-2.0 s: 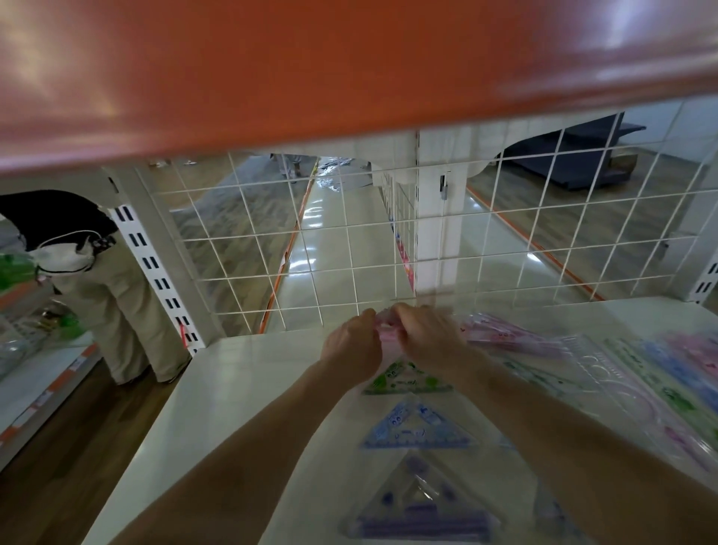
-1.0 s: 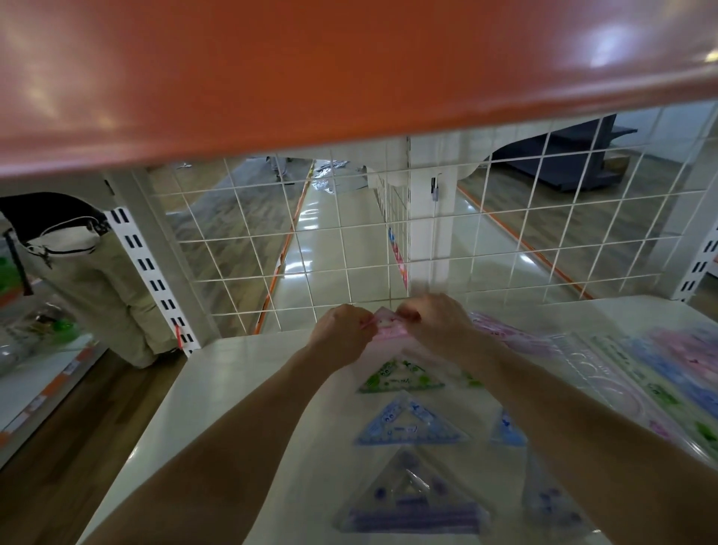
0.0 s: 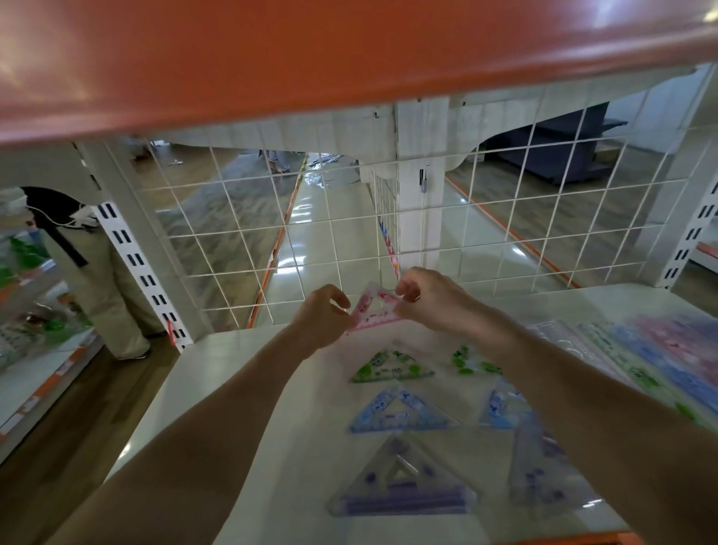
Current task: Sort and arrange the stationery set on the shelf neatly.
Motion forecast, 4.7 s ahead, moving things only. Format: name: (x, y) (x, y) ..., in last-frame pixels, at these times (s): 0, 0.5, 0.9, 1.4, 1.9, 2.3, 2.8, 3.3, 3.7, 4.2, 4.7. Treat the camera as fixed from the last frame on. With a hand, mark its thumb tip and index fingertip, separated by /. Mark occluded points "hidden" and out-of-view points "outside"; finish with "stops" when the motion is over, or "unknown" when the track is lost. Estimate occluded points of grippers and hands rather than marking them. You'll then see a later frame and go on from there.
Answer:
pink isosceles set squares: (375, 310) (378, 318) (379, 323) (379, 329) (416, 326) stops
pink long set squares: (492, 323) (492, 323) (492, 323) (492, 323) (492, 323) (492, 323) (504, 316) (497, 313) (495, 312) (491, 311) (495, 297)
left hand: (359, 321)/(349, 308) (362, 327)/(356, 319) (360, 323)/(358, 314) (373, 336)/(363, 316) (378, 328)/(368, 309) (446, 299)/(441, 297) (455, 303)/(460, 307) (467, 305)/(459, 309) (463, 300)/(460, 282) (459, 300)/(467, 295) (460, 292)/(465, 284)
right hand: (391, 307)/(393, 291) (406, 318)/(396, 315) (395, 327)/(393, 305) (391, 325)/(391, 314) (421, 301)/(413, 288) (498, 312)/(511, 314) (482, 326)/(484, 300) (479, 324)/(487, 311) (481, 329)/(481, 308) (478, 333)/(484, 315) (481, 325)/(486, 316)

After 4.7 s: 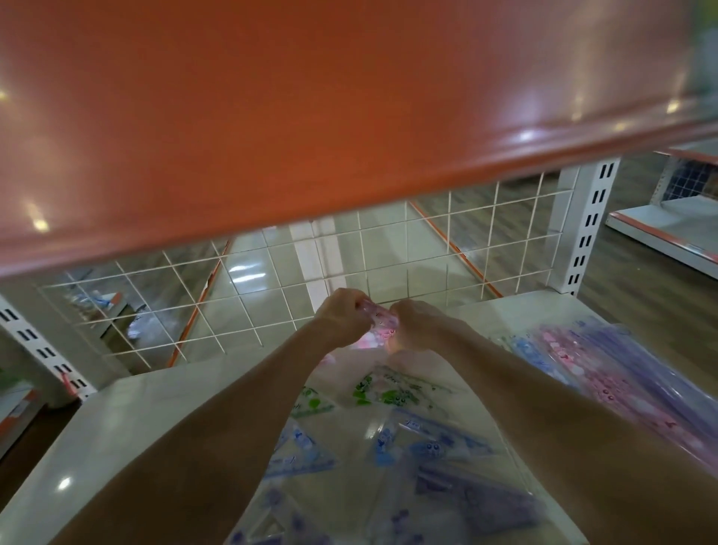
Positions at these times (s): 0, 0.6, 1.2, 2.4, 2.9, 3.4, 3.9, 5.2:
pink long set squares: (379, 327) (390, 309) (402, 310) (386, 327) (383, 326) (380, 321) (375, 320) (388, 334)
left hand: (367, 317)/(374, 307) (343, 323)/(355, 316) (365, 327)/(376, 332) (366, 315)/(367, 321) (362, 312)/(369, 315) (357, 313)/(352, 328) (349, 324)/(347, 327) (369, 345)/(361, 330)
right hand: (391, 347)/(396, 338) (404, 315)/(419, 322) (413, 320)/(431, 329) (410, 317)/(397, 317) (402, 318)/(388, 303) (401, 309)/(397, 322) (420, 316)/(427, 332) (416, 330)/(428, 333)

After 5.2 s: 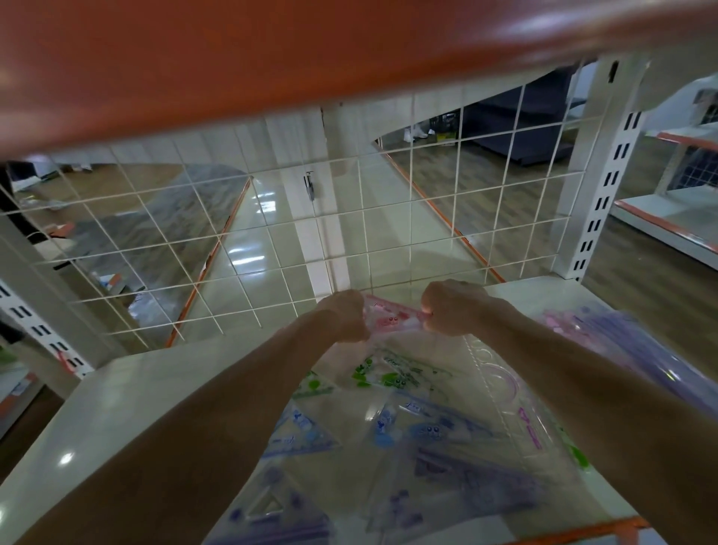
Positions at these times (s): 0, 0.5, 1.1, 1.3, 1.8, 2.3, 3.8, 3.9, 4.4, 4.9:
green long set squares: (392, 372) (392, 372) (392, 372) (392, 372) (393, 368) (392, 362) (403, 368) (404, 369) (405, 370) (407, 386)
left hand: (369, 328)/(362, 313) (366, 337)/(357, 314) (363, 333)/(353, 314) (347, 322)/(343, 308) (380, 363)/(363, 365) (370, 342)/(373, 337) (371, 372)/(370, 359) (371, 371)/(366, 358) (372, 358)/(367, 350) (394, 399)/(379, 405)
right hand: (417, 314)/(430, 317) (418, 320)/(421, 308) (408, 323)/(412, 306) (412, 345)/(415, 337) (412, 374)/(419, 359) (421, 357)/(425, 363) (440, 357)/(444, 366) (439, 360)/(439, 365) (428, 360)/(424, 344) (444, 423)/(461, 416)

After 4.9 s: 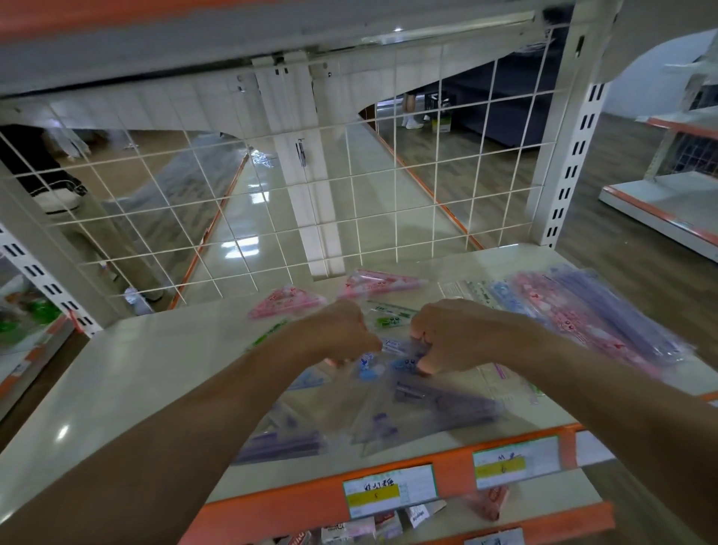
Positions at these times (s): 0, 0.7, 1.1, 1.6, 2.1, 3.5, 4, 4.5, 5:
blue long set squares: (392, 358) (389, 355) (388, 334) (385, 337) (388, 339) (391, 354) (391, 356) (394, 358) (404, 365)
purple long set squares: (421, 407) (421, 407) (421, 407) (421, 407) (421, 407) (421, 407) (421, 407) (421, 407) (406, 409)
left hand: (379, 343)/(365, 351) (378, 340)/(368, 338) (370, 323)/(382, 315) (365, 321)/(374, 334) (366, 320)/(369, 310) (369, 364)/(361, 342) (369, 362)/(360, 359) (372, 361)/(360, 357) (403, 396)/(372, 396)
right hand: (422, 361)/(436, 352) (415, 359)/(416, 342) (411, 327)/(406, 328) (407, 317)/(393, 323) (392, 328)/(388, 313) (413, 353)/(406, 341) (411, 355)/(398, 341) (412, 355)/(400, 338) (403, 402)/(427, 389)

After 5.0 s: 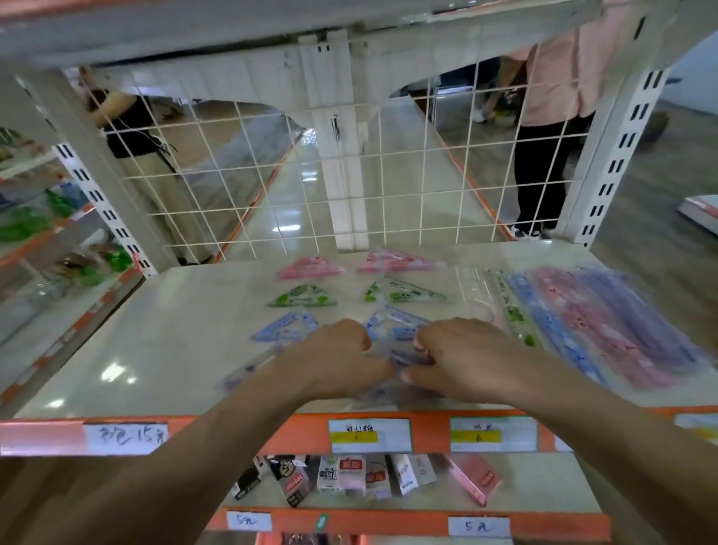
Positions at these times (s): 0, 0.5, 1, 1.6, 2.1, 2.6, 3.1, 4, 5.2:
purple long set squares: (399, 373) (401, 374) (399, 373) (399, 372) (400, 370) (404, 359) (407, 338) (405, 365) (397, 372)
left hand: (396, 359)/(370, 357) (394, 371)/(365, 375) (384, 369)/(379, 356) (383, 367)/(399, 354) (377, 361)/(387, 350) (382, 359)/(384, 308) (376, 334)/(395, 335) (372, 372)/(374, 365) (374, 388)/(375, 368)
right hand: (393, 362)/(421, 357) (381, 382)/(415, 383) (370, 393)/(404, 375) (391, 376)/(394, 371) (408, 364)/(396, 345) (427, 386)/(411, 364) (412, 347)/(399, 314) (427, 370)/(416, 361) (396, 389)/(419, 371)

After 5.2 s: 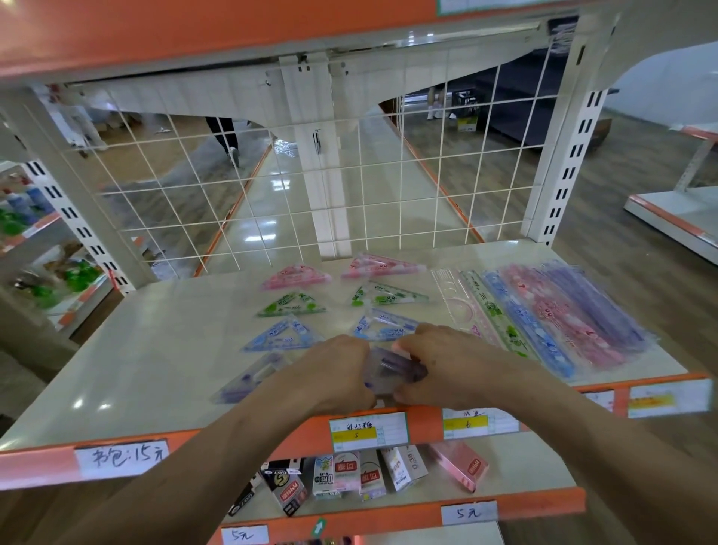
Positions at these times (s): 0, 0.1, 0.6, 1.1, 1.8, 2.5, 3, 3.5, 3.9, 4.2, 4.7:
bundle of purple straight rulers: (596, 307) (596, 307) (596, 307) (596, 307) (669, 297) (671, 284) (675, 275) (647, 218) (677, 218) (672, 214) (642, 227)
left hand: (369, 388)/(369, 369) (368, 386)/(365, 369) (353, 361)/(345, 321) (412, 337)/(413, 306) (581, 301)/(585, 303) (576, 296)/(584, 300) (585, 280)/(592, 286) (600, 224)/(603, 217) (654, 232)/(614, 224) (633, 232)/(619, 233) (595, 217)/(593, 224)
right hand: (391, 386)/(411, 368) (398, 385)/(412, 368) (430, 327)/(419, 303) (493, 333)/(484, 325) (599, 305)/(622, 319) (587, 313)/(620, 316) (627, 305)/(644, 311) (593, 253)/(598, 262) (604, 271)/(604, 263) (595, 276)/(606, 268) (604, 254)/(592, 259)

